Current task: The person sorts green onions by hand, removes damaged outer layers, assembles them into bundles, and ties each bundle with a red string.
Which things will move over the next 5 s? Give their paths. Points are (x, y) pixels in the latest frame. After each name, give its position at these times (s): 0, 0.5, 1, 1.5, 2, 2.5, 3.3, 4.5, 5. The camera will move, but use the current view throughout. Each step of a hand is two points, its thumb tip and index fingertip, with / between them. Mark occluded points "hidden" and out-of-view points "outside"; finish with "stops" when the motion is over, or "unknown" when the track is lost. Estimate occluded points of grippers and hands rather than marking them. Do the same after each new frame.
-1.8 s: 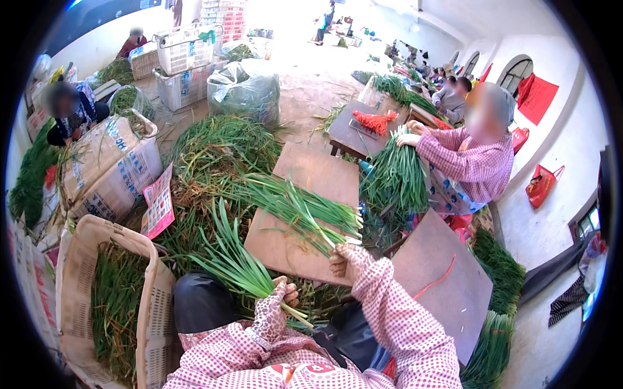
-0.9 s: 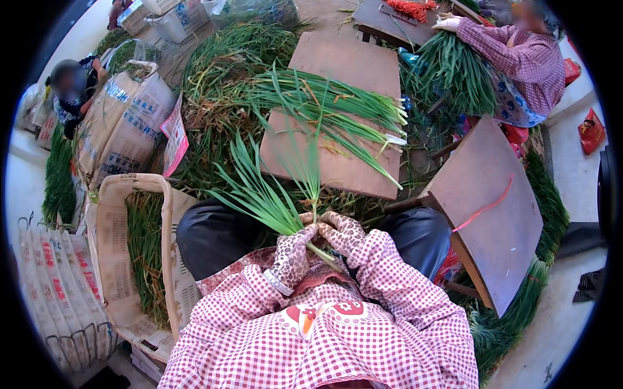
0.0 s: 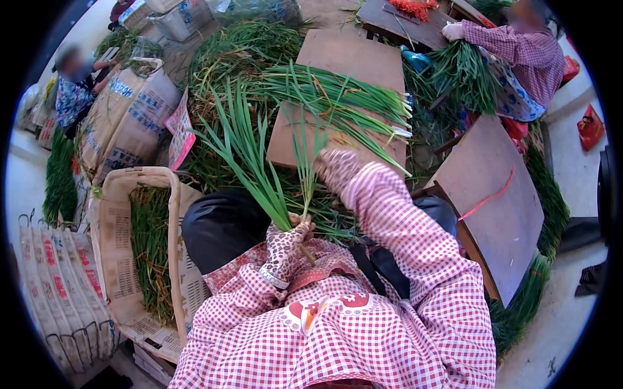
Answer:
bunch of green onions: (261, 180) (260, 200) (251, 204) (276, 193) (271, 192) (283, 201) (231, 173) (291, 140) (240, 149)
single green onion: (308, 180) (298, 174) (295, 176) (304, 174) (320, 182) (302, 189) hidden hidden hidden
left hand: (307, 221)/(298, 217) (295, 222)/(293, 213) (289, 228)/(286, 218) (309, 222)/(313, 215) (308, 219)/(310, 214) (303, 214)/(313, 214) (262, 197)/(268, 195) (319, 169)/(320, 167) (281, 152)/(282, 171)
right hand: (315, 170)/(320, 167) (312, 198)/(319, 186) (322, 167)/(325, 161) (310, 198)/(307, 200) (326, 199)/(325, 205) (312, 215)/(309, 219) (347, 225)/(350, 197) (328, 217)/(332, 216) (390, 169)/(394, 164)

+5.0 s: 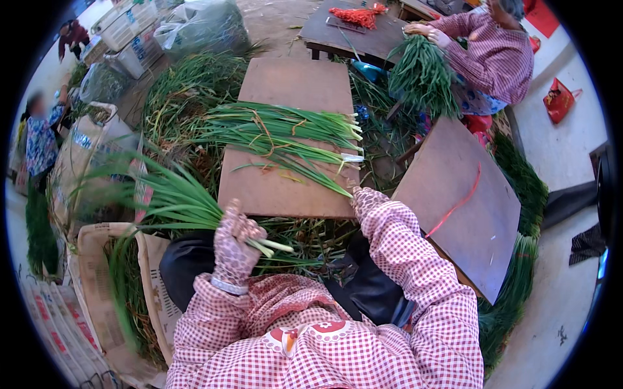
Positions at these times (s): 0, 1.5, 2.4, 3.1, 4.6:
bunch of green onions: (190, 206) (196, 202) (205, 208) (238, 211) (159, 222)
single green onion: (307, 171) (296, 151) (264, 213) hidden hidden
left hand: (231, 202)/(233, 223) (239, 204)/(240, 197) (244, 212)/(248, 205) (274, 237)/(279, 237) (209, 236)/(202, 224)
right hand: (348, 196)/(353, 190) (340, 175)/(345, 168) (309, 246)/(312, 238) (286, 257)/(287, 253) (286, 183)/(291, 170)

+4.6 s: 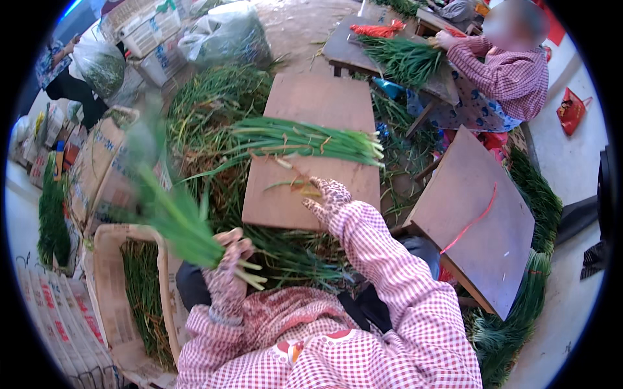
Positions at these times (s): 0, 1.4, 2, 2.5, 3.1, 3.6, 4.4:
bunch of green onions: (185, 229) (209, 208) (248, 219) (266, 221) (156, 223) (207, 221) (204, 230)
few green onion stalks: hidden (332, 153) (339, 167) (282, 215) hidden hidden hidden
small handful of green onions: hidden (306, 168) (306, 168) (306, 168) (306, 168) (304, 167) (334, 136)
left hand: (234, 244)/(227, 233) (252, 202)/(259, 189) (295, 240)/(299, 229) (296, 248)/(304, 237) (182, 218)/(185, 210) (236, 223)/(238, 212) (235, 232)/(234, 219)
right hand: (309, 197)/(314, 185) (357, 174)/(357, 179) (342, 214)/(337, 213) (304, 260)/(301, 252) (315, 284)/(316, 276) (342, 195)/(346, 186) (400, 148)/(402, 161)

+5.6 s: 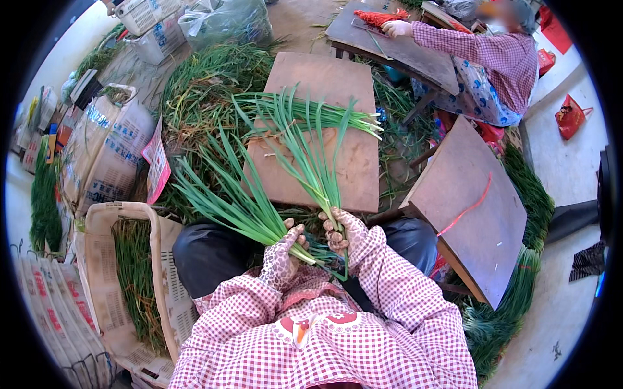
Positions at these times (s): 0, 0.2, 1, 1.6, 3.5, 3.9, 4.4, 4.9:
bunch of green onions: (248, 209) (261, 209) (263, 195) (270, 199) (143, 176) (276, 173) (281, 196) (296, 178)
small handful of green onions: (316, 175) (304, 186) (257, 176) (279, 178) hidden hidden hidden hidden
few green onion stalks: hidden hidden hidden hidden (328, 117) (326, 149) (324, 187) hidden
left hand: (298, 230)/(291, 221) (301, 232)/(303, 222) (301, 219)/(304, 209) (302, 235)/(303, 228) (173, 217)/(183, 204) (305, 212)/(310, 209) (299, 238)/(302, 231) (315, 261)/(318, 243)
right hand: (334, 208)/(322, 217) (317, 225)/(304, 237) (344, 260)/(348, 251) (311, 219)/(313, 219) (384, 127)/(383, 132) (338, 221)/(330, 225) (312, 216)/(306, 216) (306, 230)/(306, 220)

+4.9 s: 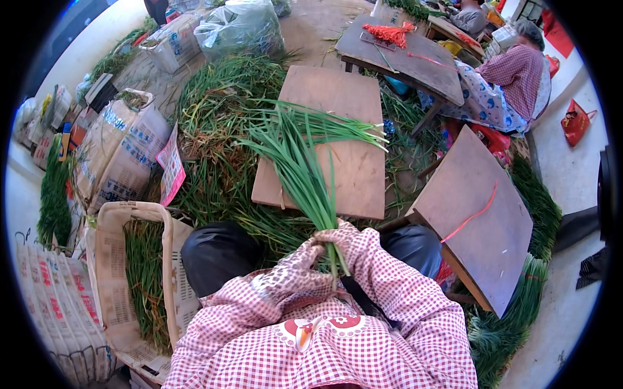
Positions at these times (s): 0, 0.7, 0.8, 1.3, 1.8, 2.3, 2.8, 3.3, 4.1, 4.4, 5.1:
bunch of green onions: (307, 185) (314, 79) (331, 86) (270, 173) (249, 182) (213, 179) (139, 201) (200, 188) (217, 174) (254, 177) (263, 209)
left hand: (323, 263)/(326, 247) (350, 158)/(338, 141) (356, 162)/(345, 151) (286, 188)/(286, 166) (274, 203)/(267, 174) (257, 197)/(236, 169) (157, 200)/(141, 173) (234, 196)/(214, 169) (232, 186)/(229, 163) (275, 193)/(268, 173) (280, 212)/(279, 195)
right hand: (315, 234)/(315, 225) (318, 183)/(324, 151) (327, 180)/(334, 156) (316, 241)/(298, 212) (308, 241)/(312, 234) (306, 219)/(313, 217) (347, 255)/(351, 244) (288, 241)/(285, 224) (361, 184)/(363, 177) (374, 154)/(379, 144) (372, 172)/(369, 177)

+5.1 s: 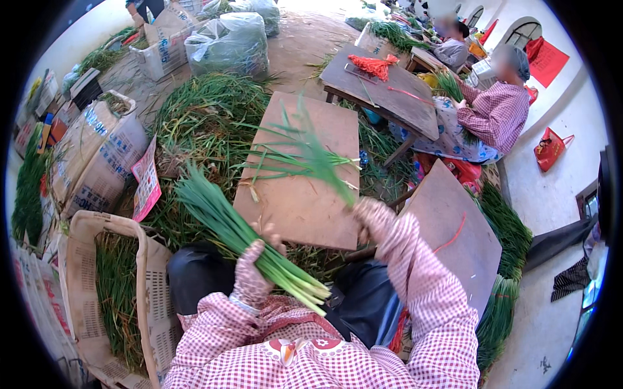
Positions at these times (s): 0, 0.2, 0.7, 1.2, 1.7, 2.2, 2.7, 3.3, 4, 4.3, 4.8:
bunch of green onions: (241, 238) (261, 244) (217, 200) (219, 194) (269, 204) (263, 207) (245, 201) (223, 187) (213, 221) (241, 243) (159, 231)
few green onion stalks: hidden (311, 165) (311, 165) (313, 160) (311, 208) (297, 254) (285, 237) (266, 235) (305, 220) hidden hidden
left hand: (258, 243)/(257, 225) (280, 257)/(276, 239) (241, 227)/(235, 201) (252, 230)/(244, 205) (294, 252)/(292, 228) (287, 258)/(291, 236) (268, 246)/(267, 242) (248, 239)/(246, 219) (247, 252)/(246, 238) (260, 270)/(266, 263) (195, 253)/(192, 223)
right hand: (349, 207)/(345, 211) (304, 287)/(305, 280) (339, 194)/(340, 183) (342, 181)/(346, 172) (324, 246)/(321, 240) (299, 276)/(303, 250) (297, 258)/(296, 245) (326, 234)/(311, 234) (305, 249)/(295, 260) (248, 293)/(252, 289) (308, 233)/(317, 224)

